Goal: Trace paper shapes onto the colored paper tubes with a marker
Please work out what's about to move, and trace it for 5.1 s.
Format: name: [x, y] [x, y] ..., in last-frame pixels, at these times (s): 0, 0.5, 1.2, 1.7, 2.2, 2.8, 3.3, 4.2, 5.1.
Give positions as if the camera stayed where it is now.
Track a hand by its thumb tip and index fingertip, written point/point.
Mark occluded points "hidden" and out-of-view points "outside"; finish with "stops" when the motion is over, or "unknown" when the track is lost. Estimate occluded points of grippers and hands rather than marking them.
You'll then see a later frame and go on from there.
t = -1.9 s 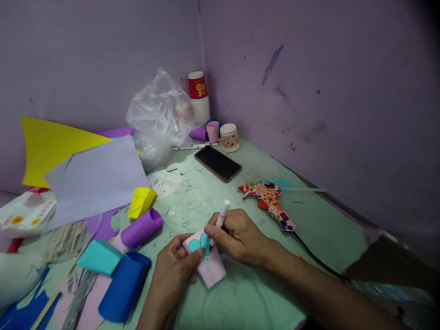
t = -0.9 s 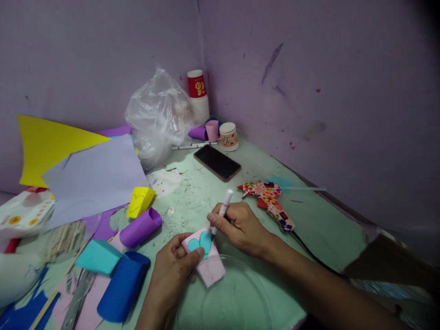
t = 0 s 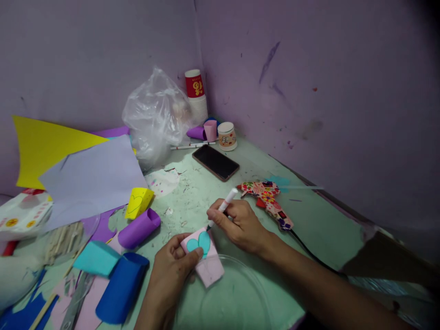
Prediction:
white marker pen: [223, 207] [226, 209] [215, 221] [218, 218] [214, 223] [215, 222] [217, 220] [212, 224] [214, 227]
left hand: [204, 247]/[197, 237] [204, 247]/[197, 238] [203, 247]/[197, 237] [203, 249]/[197, 237] [203, 250]/[198, 238] [204, 250]/[198, 238] [203, 249]/[197, 238] [204, 249]/[198, 236] [192, 246]/[195, 233]
right hand: [208, 211]/[211, 227] [210, 214]/[215, 233] [201, 227]/[209, 242] [204, 223]/[212, 240] [200, 231]/[208, 244] [201, 230]/[208, 244] [203, 227]/[211, 242] [207, 241]/[199, 230] [202, 242]/[198, 231]

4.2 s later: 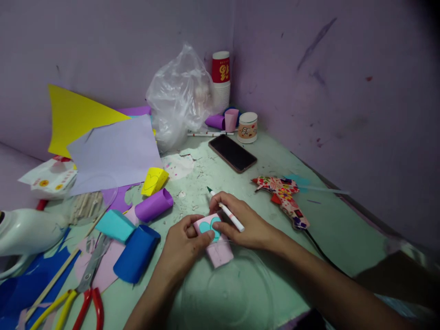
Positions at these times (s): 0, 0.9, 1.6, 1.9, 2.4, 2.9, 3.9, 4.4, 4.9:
white marker pen: [226, 210] [227, 213] [240, 243] [233, 262] [258, 250] [245, 244] [249, 233] [243, 222] [239, 213]
left hand: [215, 232]/[209, 220] [204, 227]/[208, 215] [204, 231]/[215, 215] [207, 231]/[216, 214] [205, 231]/[216, 217] [204, 231]/[215, 217] stops
right hand: [219, 225]/[213, 214] [214, 225]/[211, 215] [218, 243]/[216, 251] [211, 251]/[208, 256] [234, 246]/[230, 252] [222, 243]/[218, 249] [224, 232]/[229, 248] [218, 226]/[222, 239] [219, 217]/[226, 232]

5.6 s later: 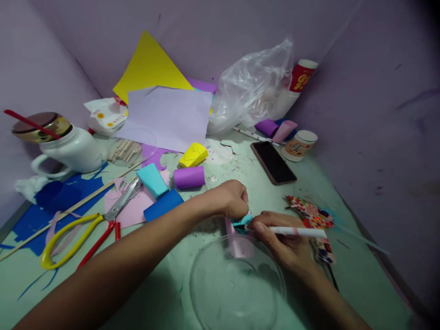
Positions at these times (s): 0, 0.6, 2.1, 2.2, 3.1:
white marker pen: [282, 230] [277, 244] [297, 261] [299, 259] [317, 243]
right hand: [254, 223]/[250, 234] [249, 231]/[244, 237] [253, 242]/[249, 246] unknown

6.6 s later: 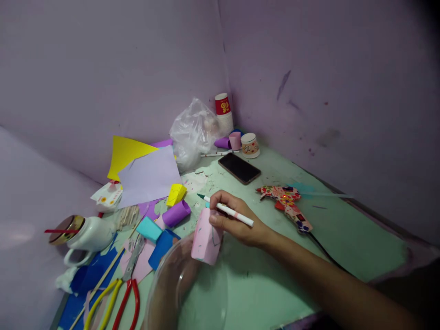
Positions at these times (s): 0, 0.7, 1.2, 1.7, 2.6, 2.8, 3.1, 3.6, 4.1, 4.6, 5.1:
white marker pen: [227, 210] [211, 223] [228, 233] [227, 245] [231, 222] [235, 219] [225, 226] [240, 211] [236, 212] [240, 208] [224, 219]
pink paper tube with attached clear plastic lid: [207, 237] [203, 248] [204, 248] [200, 246] [203, 246] [204, 247] [204, 246] [196, 244] [196, 243] [189, 241] [199, 243]
left hand: [188, 231]/[210, 233] [207, 262]/[215, 233] [212, 259]/[214, 234] [210, 254]/[209, 232] [203, 265]/[210, 227] [204, 265]/[212, 229] [205, 265]/[213, 226] [190, 260]/[198, 218] [192, 251]/[197, 217] [182, 241]/[186, 221] [192, 237]/[199, 218]
right hand: [210, 221]/[213, 211] [198, 229]/[194, 224] [205, 233]/[202, 240] [201, 239]/[202, 250] [213, 220]/[211, 230] [214, 218]/[210, 227] [209, 225]/[205, 233] [224, 206]/[217, 217] [217, 211]/[213, 222] [224, 204]/[220, 218] [207, 220]/[204, 218]

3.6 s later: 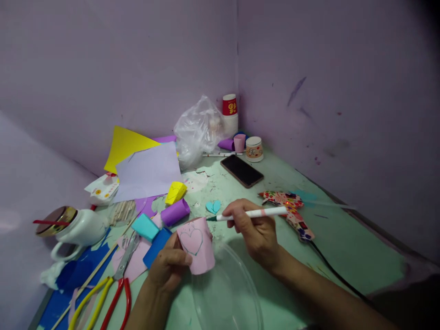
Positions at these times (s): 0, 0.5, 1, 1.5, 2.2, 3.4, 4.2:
white marker pen: [248, 214] [243, 216] [248, 212] [228, 222] [244, 213] [243, 221] [220, 244]
pink paper tube with attached clear plastic lid: [196, 246] [197, 244] [189, 242] [200, 245] [206, 231] stops
left hand: [190, 262]/[198, 219] [192, 252]/[198, 218] [182, 241]/[187, 220] [193, 237]/[200, 218] [211, 247]/[200, 219] [212, 246]/[192, 220] [211, 249]/[188, 219]
right hand: [232, 209]/[223, 220] [223, 213]/[217, 224] [232, 207]/[226, 220] [211, 221]/[207, 219] [228, 214]/[220, 223] [220, 225]/[216, 235] [201, 248]/[203, 254]

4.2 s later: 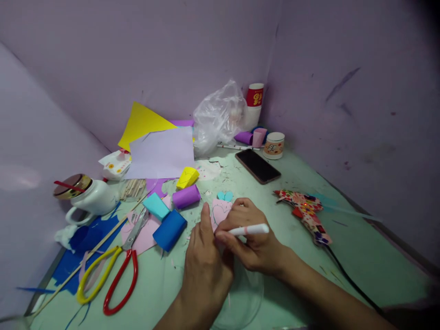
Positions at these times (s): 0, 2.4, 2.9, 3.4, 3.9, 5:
white marker pen: [241, 231] [281, 210] [294, 194] [277, 195] [244, 218] [249, 216]
pink paper tube with attached clear plastic lid: [220, 218] hidden hidden [237, 218] [229, 236] [206, 224]
right hand: [221, 232]/[221, 238] [253, 203]/[245, 207] [267, 185]/[257, 178] [251, 197]/[251, 187] [223, 211]/[213, 205] [227, 210]/[227, 221]

